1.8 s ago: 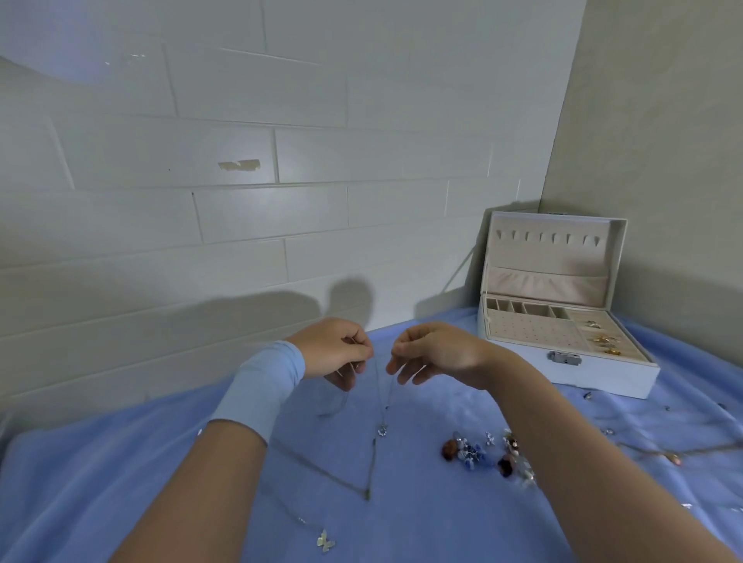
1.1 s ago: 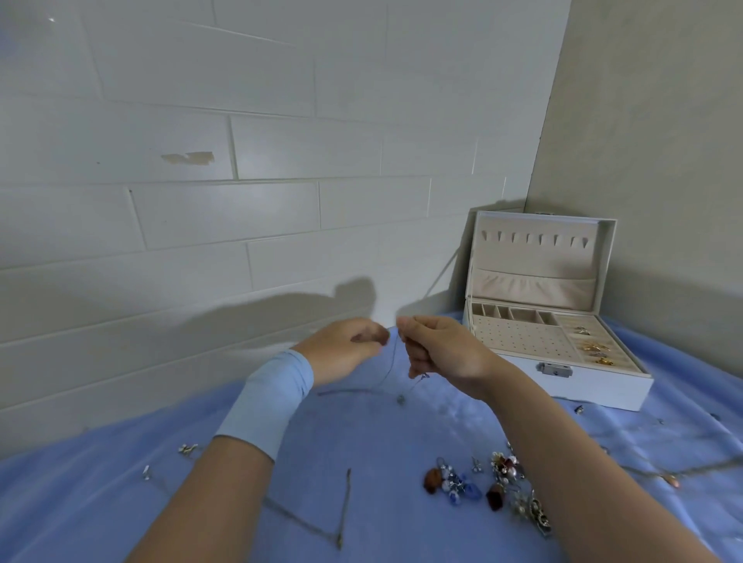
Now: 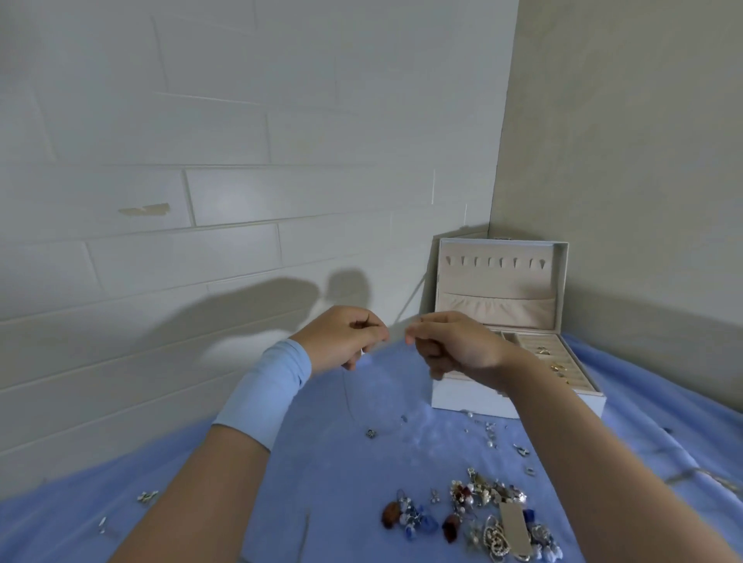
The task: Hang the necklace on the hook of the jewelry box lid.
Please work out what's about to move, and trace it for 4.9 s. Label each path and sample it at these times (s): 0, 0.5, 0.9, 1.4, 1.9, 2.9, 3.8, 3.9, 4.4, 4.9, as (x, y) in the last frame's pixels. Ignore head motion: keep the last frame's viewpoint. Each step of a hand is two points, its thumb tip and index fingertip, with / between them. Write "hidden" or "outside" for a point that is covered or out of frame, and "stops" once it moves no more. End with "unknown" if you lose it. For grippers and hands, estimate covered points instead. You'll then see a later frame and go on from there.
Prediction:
thin silver necklace with round pendant: (369, 420) (455, 286) (446, 278) (451, 280) (454, 288) (472, 281) (453, 274) stops
left hand: (383, 333)/(386, 343) (450, 256)/(443, 270) (441, 253)/(429, 267) (441, 278)/(435, 286) (447, 292)/(454, 292) (455, 286)/(458, 287) (456, 306)/(458, 297) (456, 307)/(455, 298) (478, 300)/(478, 294) (542, 413)/(536, 422)
right hand: (410, 331)/(411, 345) (471, 243)/(470, 255) (463, 249)/(465, 256) (463, 277)/(472, 283) (458, 277)/(456, 287) (474, 263)/(476, 275) (469, 289)/(462, 292) (468, 292)/(461, 297) (489, 293)/(481, 293) (564, 413)/(563, 416)

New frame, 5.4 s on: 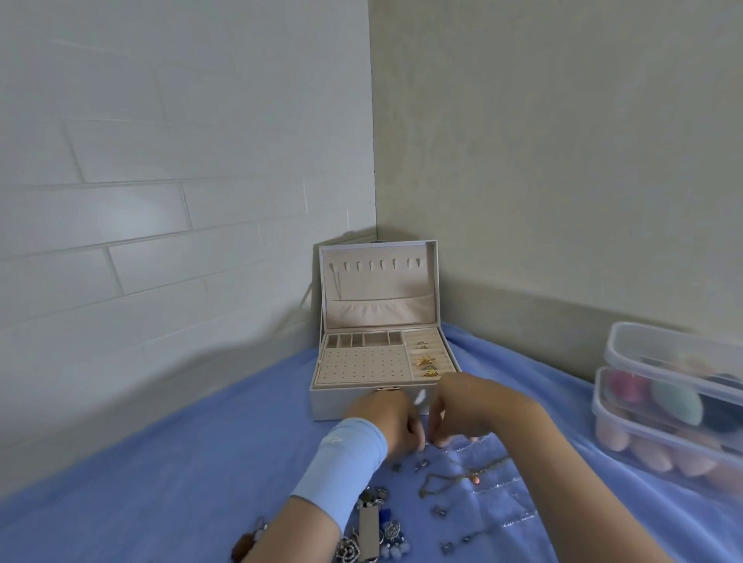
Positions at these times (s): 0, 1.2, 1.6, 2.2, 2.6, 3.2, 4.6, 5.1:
thin silver chain necklace: (432, 442) (388, 399) (381, 398) (392, 396) (357, 391) (353, 290) (343, 290) (346, 292)
left hand: (413, 427)/(406, 443) (354, 347)/(358, 357) (344, 340)/(347, 353) (345, 346)/(345, 360) (327, 307)/(326, 313) (328, 267)/(325, 280) (337, 298)/(347, 298) (355, 293)/(360, 299)
right hand: (440, 441)/(432, 443) (366, 350)/(366, 361) (358, 347)/(357, 362) (365, 330)/(363, 345) (367, 306)/(367, 322) (351, 258)/(358, 268) (345, 282)/(341, 291) (359, 305)/(352, 314)

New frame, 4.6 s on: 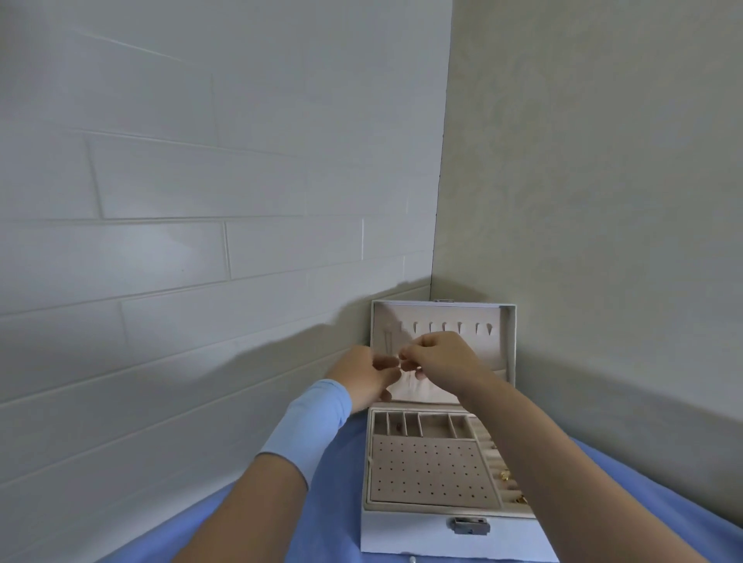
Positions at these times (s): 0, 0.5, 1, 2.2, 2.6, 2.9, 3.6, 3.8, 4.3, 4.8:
thin silver chain necklace: (404, 362) (407, 366) (411, 354) (402, 343) stops
left hand: (395, 371)/(406, 371) (421, 370)/(426, 377) (400, 365)/(401, 357) (413, 398)/(415, 376) outside outside (472, 549)/outside (430, 516)/(432, 550) (389, 490)/(392, 520) (384, 517)/(380, 541)
right hand: (406, 351)/(400, 363) (424, 385)/(413, 394) (417, 337)/(417, 353) (425, 377)/(415, 375) outside outside outside (468, 538)/(467, 557) (399, 527)/(404, 534) (400, 511)/(403, 538)

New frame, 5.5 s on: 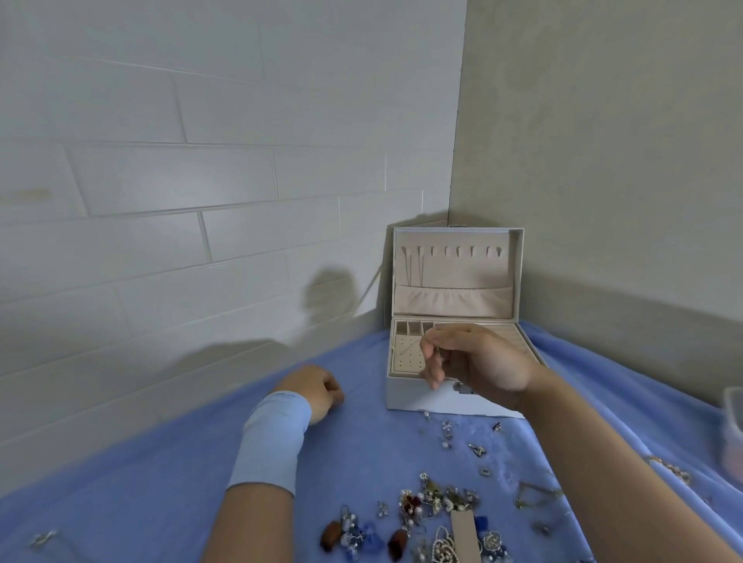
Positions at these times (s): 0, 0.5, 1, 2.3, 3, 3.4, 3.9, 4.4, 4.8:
silver necklace with small charms: (425, 374) (402, 363) (429, 273) (431, 275) (440, 279) (438, 291) (435, 269) stops
left hand: (335, 397)/(340, 404) (405, 329)/(411, 352) (421, 237)/(420, 255) (431, 271)/(434, 283) (441, 272)/(445, 280) (430, 272)/(438, 275) (416, 293)/(426, 287) (424, 288)/(430, 274) (467, 337)/(473, 327)
right hand: (424, 338)/(425, 359) (409, 334)/(411, 357) (450, 237)/(443, 250) (430, 257)/(427, 275) (447, 263)/(440, 274) (433, 279)/(433, 293) (441, 249)/(437, 262) (447, 281)/(438, 281) (485, 362)/(478, 362)

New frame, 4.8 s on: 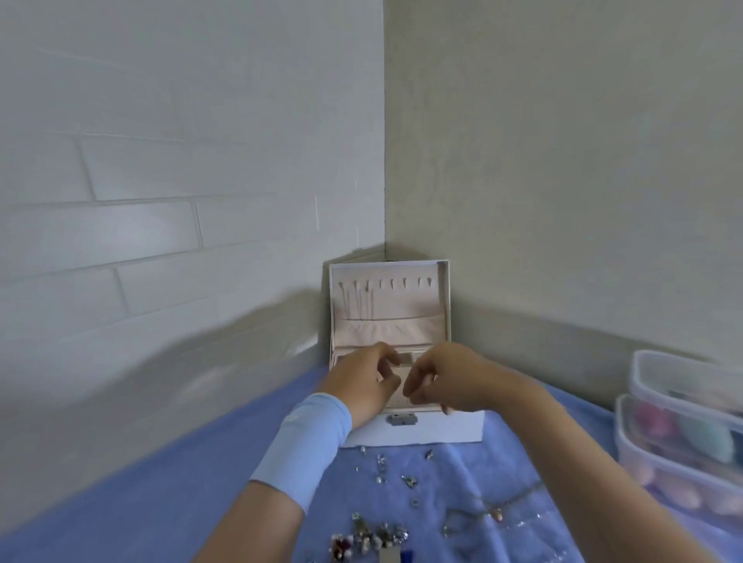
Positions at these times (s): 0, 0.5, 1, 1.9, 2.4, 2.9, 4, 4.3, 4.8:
gold necklace with orange bead: (492, 512) (499, 524) (473, 492) (394, 444) (365, 426) (342, 444) (344, 428) (366, 388) (381, 335)
left hand: (396, 374)/(402, 363) (458, 531)/(441, 522) (416, 438)/(421, 448) (354, 363)/(355, 379) (303, 335)/(308, 349) (321, 325)/(332, 329) (298, 330)/(310, 340) (321, 308)/(325, 321) (362, 282)/(348, 292)
right hand: (413, 397)/(406, 399) (462, 523)/(455, 514) (425, 439)/(428, 451) (381, 354)/(405, 364) (384, 337)/(383, 357) (325, 393)/(329, 408) (351, 353)/(347, 376) (390, 291)/(379, 309) (393, 271)/(395, 277)

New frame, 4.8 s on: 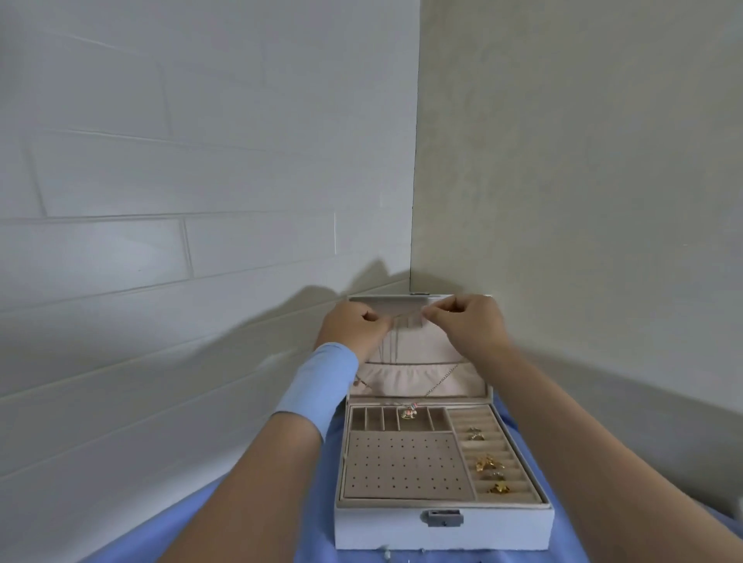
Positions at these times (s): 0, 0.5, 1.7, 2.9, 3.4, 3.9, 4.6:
gold necklace with orange bead: (410, 389) (413, 388) (415, 384) (409, 343) stops
left hand: (387, 320)/(371, 333) (377, 329)/(371, 342) (425, 368)/(432, 379) (402, 373)/(399, 367) (423, 399)/(422, 393) outside outside
right hand: (424, 307)/(428, 315) (420, 317)/(426, 329) (417, 342)/(411, 350) (415, 361)/(411, 368) (431, 394)/(418, 393) outside outside

